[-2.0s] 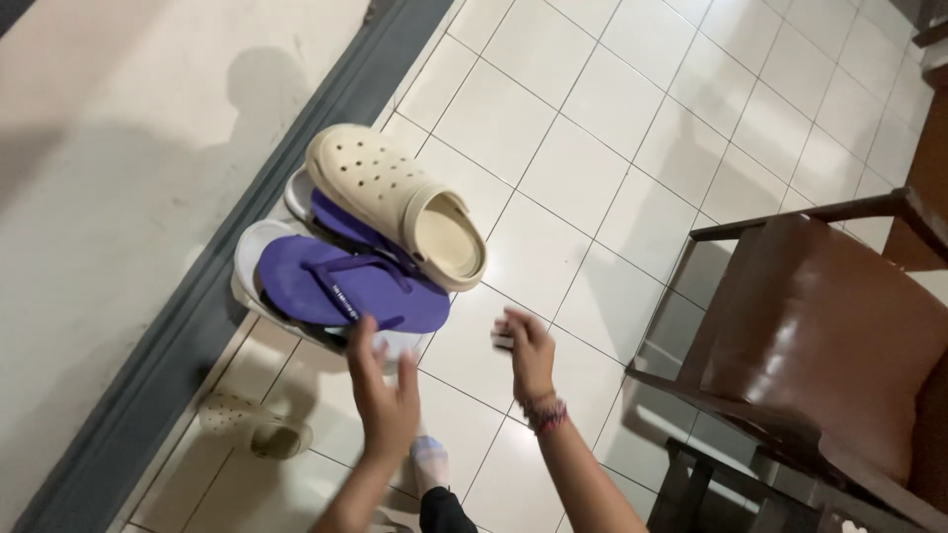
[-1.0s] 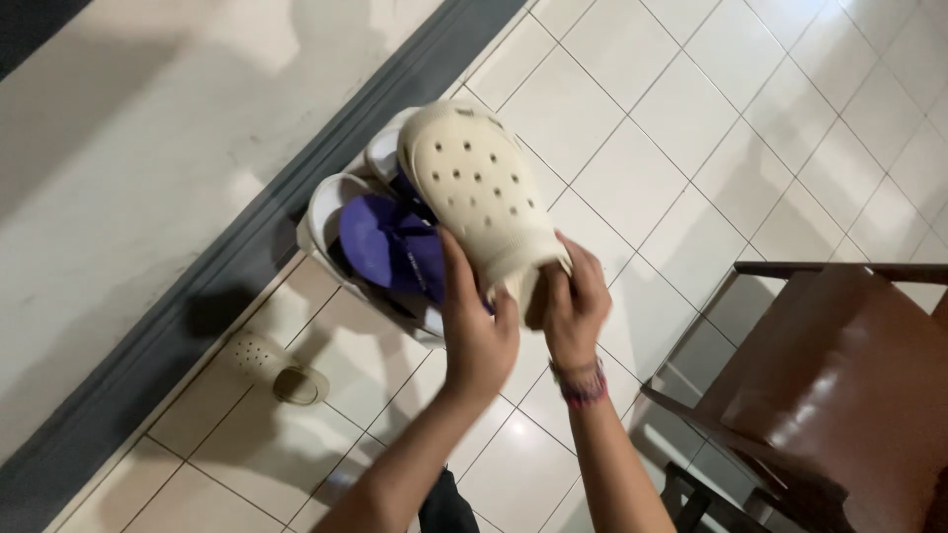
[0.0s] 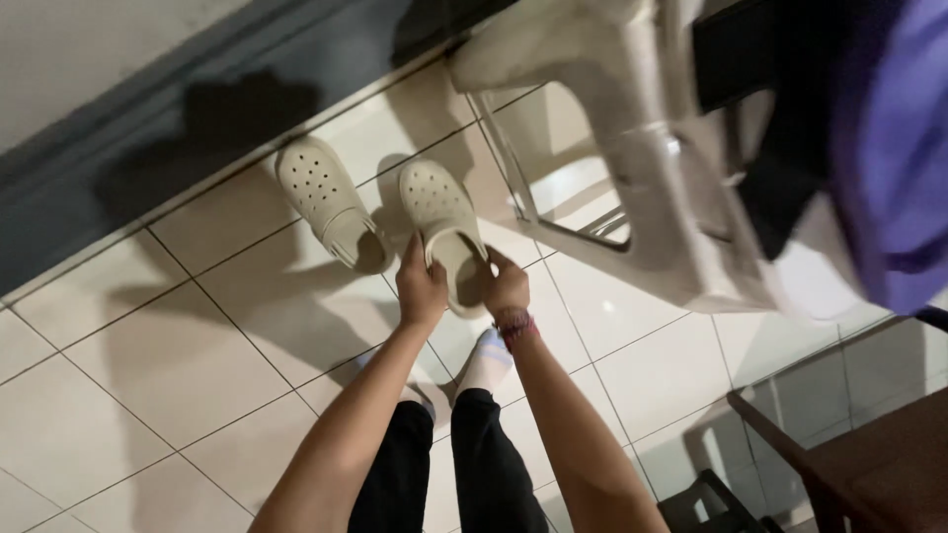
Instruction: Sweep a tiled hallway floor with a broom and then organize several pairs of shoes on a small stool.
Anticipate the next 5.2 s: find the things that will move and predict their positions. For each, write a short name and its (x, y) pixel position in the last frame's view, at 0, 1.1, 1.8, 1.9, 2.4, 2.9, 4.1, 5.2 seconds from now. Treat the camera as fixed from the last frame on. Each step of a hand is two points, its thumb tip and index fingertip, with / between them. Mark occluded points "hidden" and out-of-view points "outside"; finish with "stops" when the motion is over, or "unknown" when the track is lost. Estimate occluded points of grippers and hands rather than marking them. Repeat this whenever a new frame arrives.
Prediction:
beige clog: (446, 234) (397, 187) stops
purple flip-flop: (901, 163) (901, 163) (901, 163) outside outside (353, 381) (238, 273) (223, 278)
left hand: (435, 264)/(415, 231) (420, 338)/(403, 297) outside outside outside (347, 427)/(328, 412) (276, 321)/(248, 302) outside
right hand: (480, 263)/(483, 248) (449, 314)/(458, 295) outside outside outside (402, 390)/(403, 371) (274, 309)/(295, 275) outside

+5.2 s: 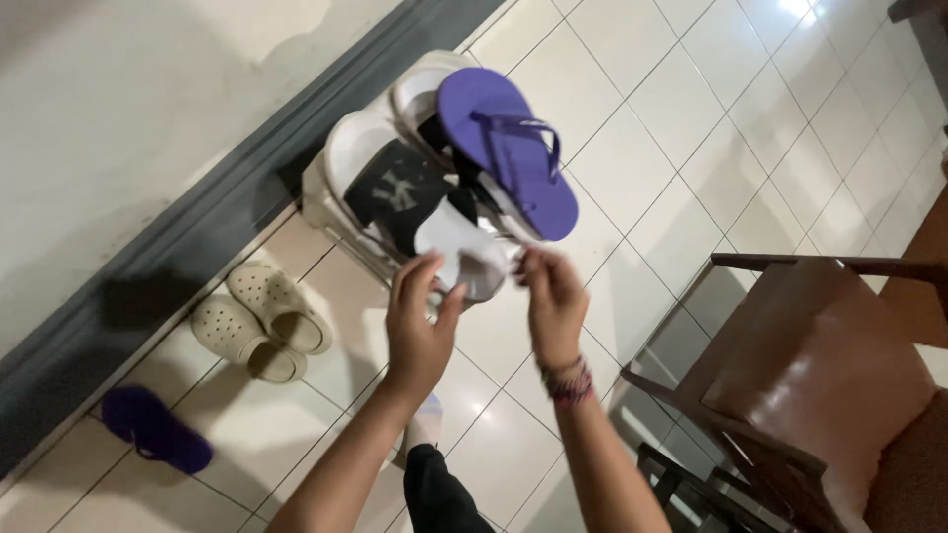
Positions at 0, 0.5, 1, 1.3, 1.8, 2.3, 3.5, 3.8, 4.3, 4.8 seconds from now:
purple flip-flop: (507, 152) (495, 148) (378, 345) (256, 438) (235, 445) (202, 402) (196, 383) stops
white slide sandal with black strap: (412, 204) (412, 204) (412, 204) (412, 204) (412, 204) (412, 204) (412, 204) (402, 190) (378, 260) (238, 458)
left hand: (457, 288)/(439, 255) (517, 199)/(495, 185) (395, 402)/(375, 395) (266, 470)/(248, 459) (237, 464)/(223, 457) (208, 423)/(194, 416) (399, 319)/(380, 302) (440, 246)/(394, 235) (385, 321)/(354, 302) (274, 492)/(246, 485)
right hand: (531, 262)/(524, 252) (548, 166)/(552, 157) (447, 357)/(451, 344) (308, 430)/(309, 422) (273, 436)/(274, 430) (241, 397)/(243, 389) (468, 330)/(460, 321) (480, 212)/(484, 195) (442, 271)/(444, 258) (314, 442)/(310, 432)

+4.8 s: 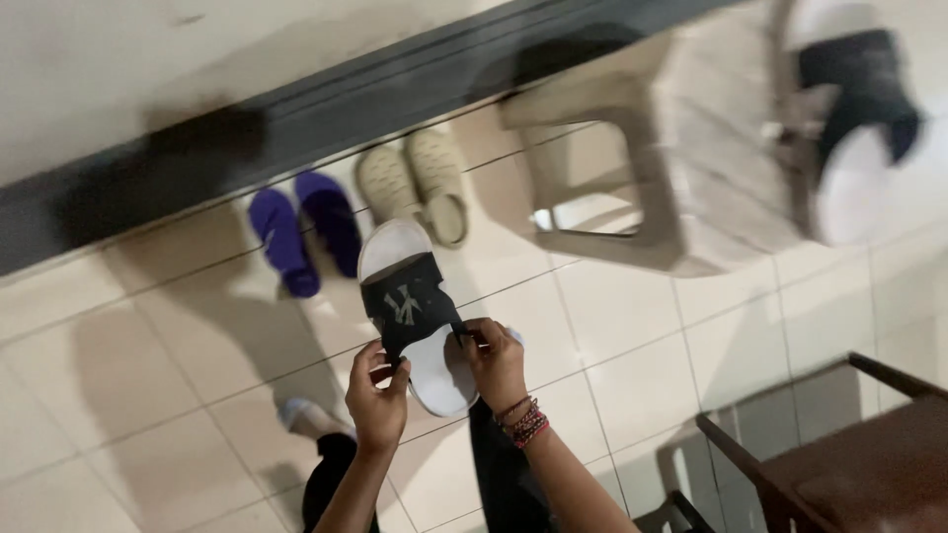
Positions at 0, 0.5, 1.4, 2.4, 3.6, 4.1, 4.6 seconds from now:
white slide sandal with black strap: (415, 315) (241, 328) (193, 295) hidden (183, 303) stops
white slide sandal with black strap: (852, 111) (852, 111) (852, 111) (852, 111) (750, 234) (376, 327) (236, 344)
left hand: (407, 363)/(383, 342) (231, 364)/(214, 348) (228, 348)/(210, 337) (607, 283)/(608, 266) (675, 274)/(675, 234) (358, 366)/(344, 334) (229, 360)/(218, 342)
right hand: (467, 337)/(468, 325) (279, 339)/(280, 331) (251, 326)/(258, 298) (694, 309)/(688, 308) (738, 299)/(761, 276) (436, 362)/(442, 338) (289, 352)/(285, 335)

